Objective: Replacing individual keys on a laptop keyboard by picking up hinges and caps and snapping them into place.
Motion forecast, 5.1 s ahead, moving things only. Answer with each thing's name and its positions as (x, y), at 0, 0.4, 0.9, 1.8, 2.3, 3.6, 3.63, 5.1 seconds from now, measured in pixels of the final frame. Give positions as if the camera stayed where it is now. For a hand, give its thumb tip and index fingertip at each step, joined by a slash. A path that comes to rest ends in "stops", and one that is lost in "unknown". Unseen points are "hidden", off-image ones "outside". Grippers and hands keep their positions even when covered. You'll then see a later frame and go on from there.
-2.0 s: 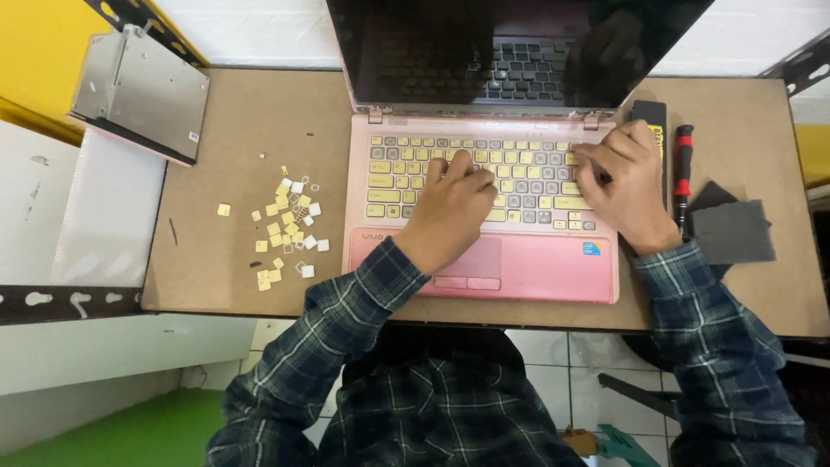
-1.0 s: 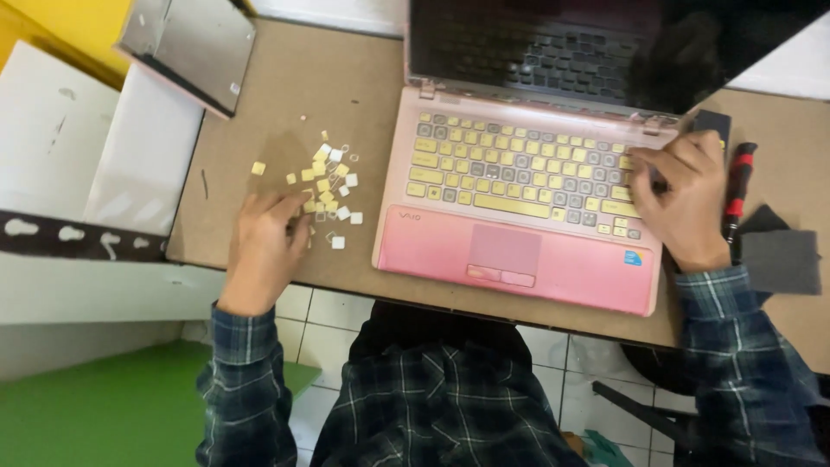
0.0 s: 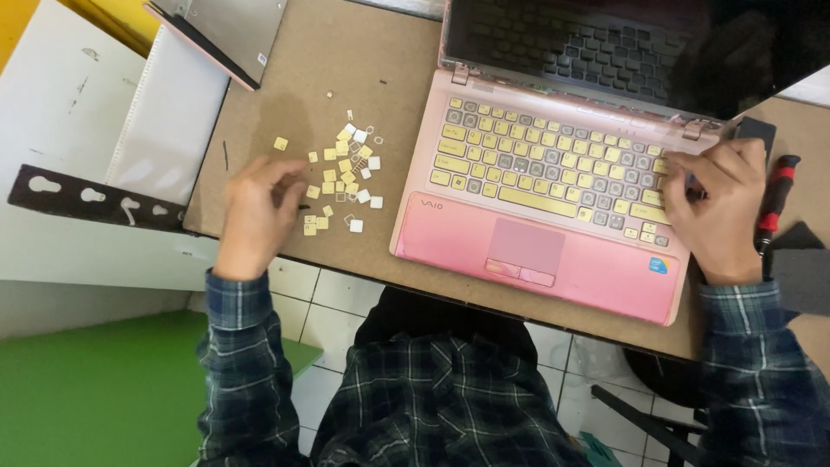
yellow keycap: (313, 192) (315, 193) (390, 174) (555, 159) hidden (546, 156) (547, 157) hidden
left hand: (302, 187)/(308, 168) (313, 199)/(316, 183) (391, 182)/(388, 170) (546, 164)/(552, 168) (541, 161)/(544, 167) (528, 177)/(539, 175) stops

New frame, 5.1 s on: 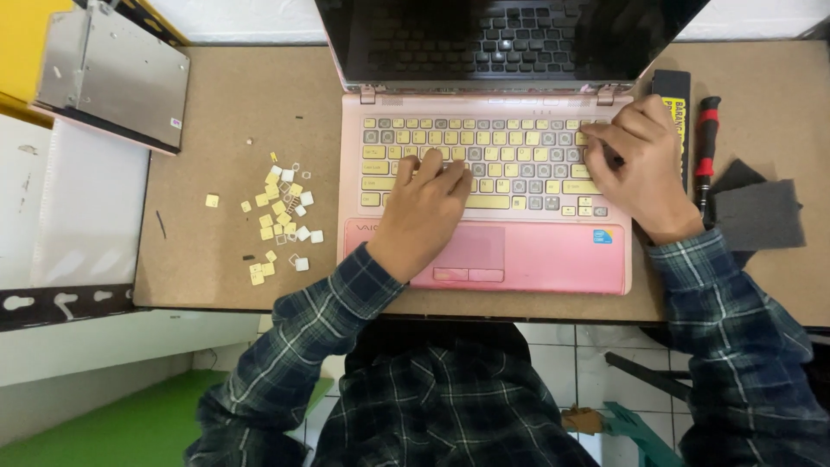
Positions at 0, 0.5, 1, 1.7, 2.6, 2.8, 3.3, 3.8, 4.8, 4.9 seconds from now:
left hand: (449, 180)/(462, 172) (443, 178)/(457, 179) (450, 180)/(456, 180) (433, 182)/(453, 175) (367, 215)/(387, 197) (489, 233)/(460, 176) (490, 219)/(467, 171) (475, 223)/(461, 175) (473, 192)/(461, 155) (469, 187)/(460, 155)

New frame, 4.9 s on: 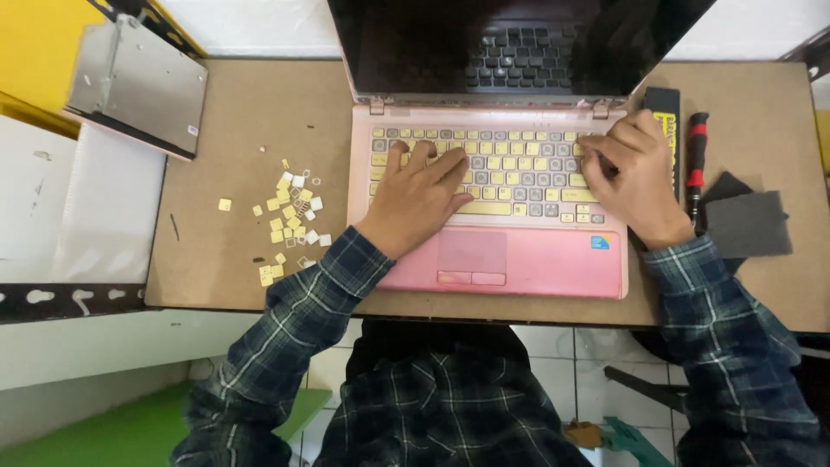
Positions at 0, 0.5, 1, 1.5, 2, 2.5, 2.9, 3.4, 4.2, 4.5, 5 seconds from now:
left hand: (473, 194)/(464, 164) (460, 163)/(465, 161) (443, 154)/(459, 153) (443, 162)/(463, 161) (444, 167)/(462, 164) (443, 169)/(467, 164) (435, 167)/(461, 164) (432, 167)/(452, 164) (440, 163)/(452, 163) (437, 158)/(453, 160) (438, 180)/(457, 184)
right hand: (587, 147)/(581, 144) (588, 147)/(583, 143) (587, 146)/(581, 143) (587, 147)/(581, 144) (585, 146)/(581, 143) (476, 182)/(472, 164) (477, 181)/(475, 169) (476, 180)/(473, 166) (474, 177)/(471, 168) (478, 176)/(475, 166) (484, 190)/(486, 183)

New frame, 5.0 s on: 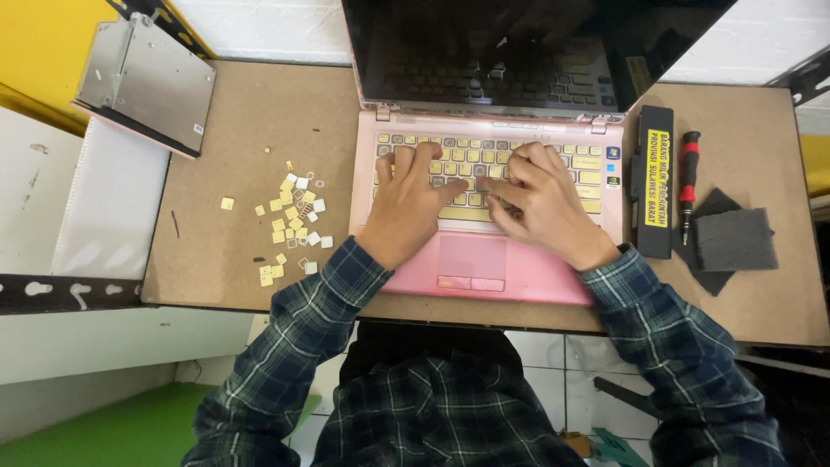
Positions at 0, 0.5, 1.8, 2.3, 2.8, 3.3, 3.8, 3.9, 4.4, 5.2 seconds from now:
small yellow keycap: (259, 210) (259, 210) (259, 210) (259, 210) (254, 217) (248, 211) (256, 224) (257, 226) (280, 230) (460, 143)
left hand: (442, 187)/(460, 191) (440, 185)/(460, 190) (226, 222)/(222, 204) (264, 223)/(258, 200) (250, 222)/(247, 211) (250, 216)/(243, 212) (258, 231)/(245, 206) (254, 231)/(251, 213) (281, 239)/(276, 217) (458, 152)/(461, 140)
right hand: (487, 198)/(488, 191) (479, 204)/(489, 204) (388, 391)/(397, 380) (398, 356)/(398, 350) (400, 353)/(400, 342) (402, 349)/(385, 346) (405, 350)/(386, 345) (405, 347)/(386, 344) (406, 347)/(390, 344) (410, 350)/(393, 346)

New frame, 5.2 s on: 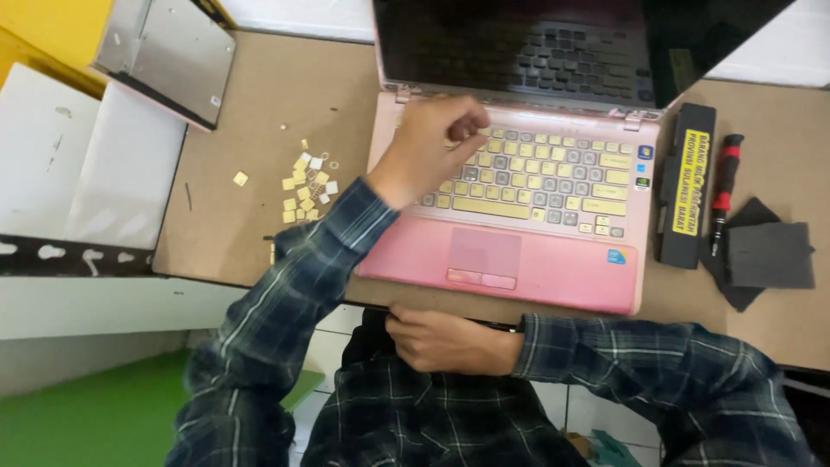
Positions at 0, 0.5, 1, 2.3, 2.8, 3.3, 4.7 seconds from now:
small yellow keycap: (484, 131) hidden hidden (534, 135) (530, 136) (527, 137) hidden
left hand: (482, 140)/(486, 127) (521, 134)/(521, 136) (517, 144)/(513, 150) (534, 133)/(538, 137) (529, 154)/(520, 169) (504, 131)/(525, 141) (502, 130)/(511, 143)
right hand: (415, 339)/(399, 334) (408, 342)/(411, 333) (410, 342)/(412, 332) stops

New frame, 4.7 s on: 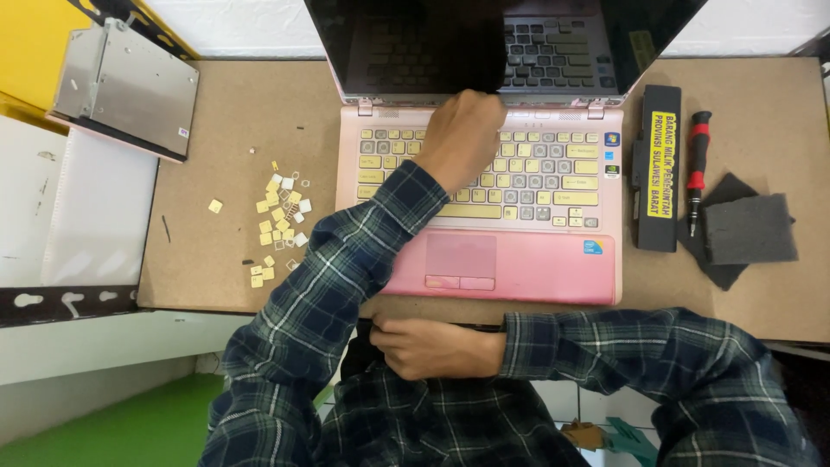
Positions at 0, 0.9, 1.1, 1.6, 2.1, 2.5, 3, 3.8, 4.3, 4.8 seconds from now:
small yellow keycap: hidden (495, 136) (494, 137) hidden hidden hidden (473, 132) stops
yellow keycap: hidden hidden hidden hidden hidden hidden hidden hidden (298, 225) (323, 238)
left hand: (468, 131)/(476, 143) (460, 135)/(472, 145) (455, 135)/(467, 146) (459, 154)/(494, 140) (458, 135)/(489, 151) (466, 145)/(478, 147) (319, 128)/(370, 107) (300, 220)/(299, 217) (301, 232)/(303, 221) (321, 247)/(326, 234)
right hand: (397, 351)/(405, 341) (398, 351)/(404, 341) (398, 350)/(401, 340) (399, 352)/(402, 342) (400, 348)/(401, 338) (398, 351)/(399, 340) (399, 350)/(392, 338) (403, 344)/(385, 341) stops

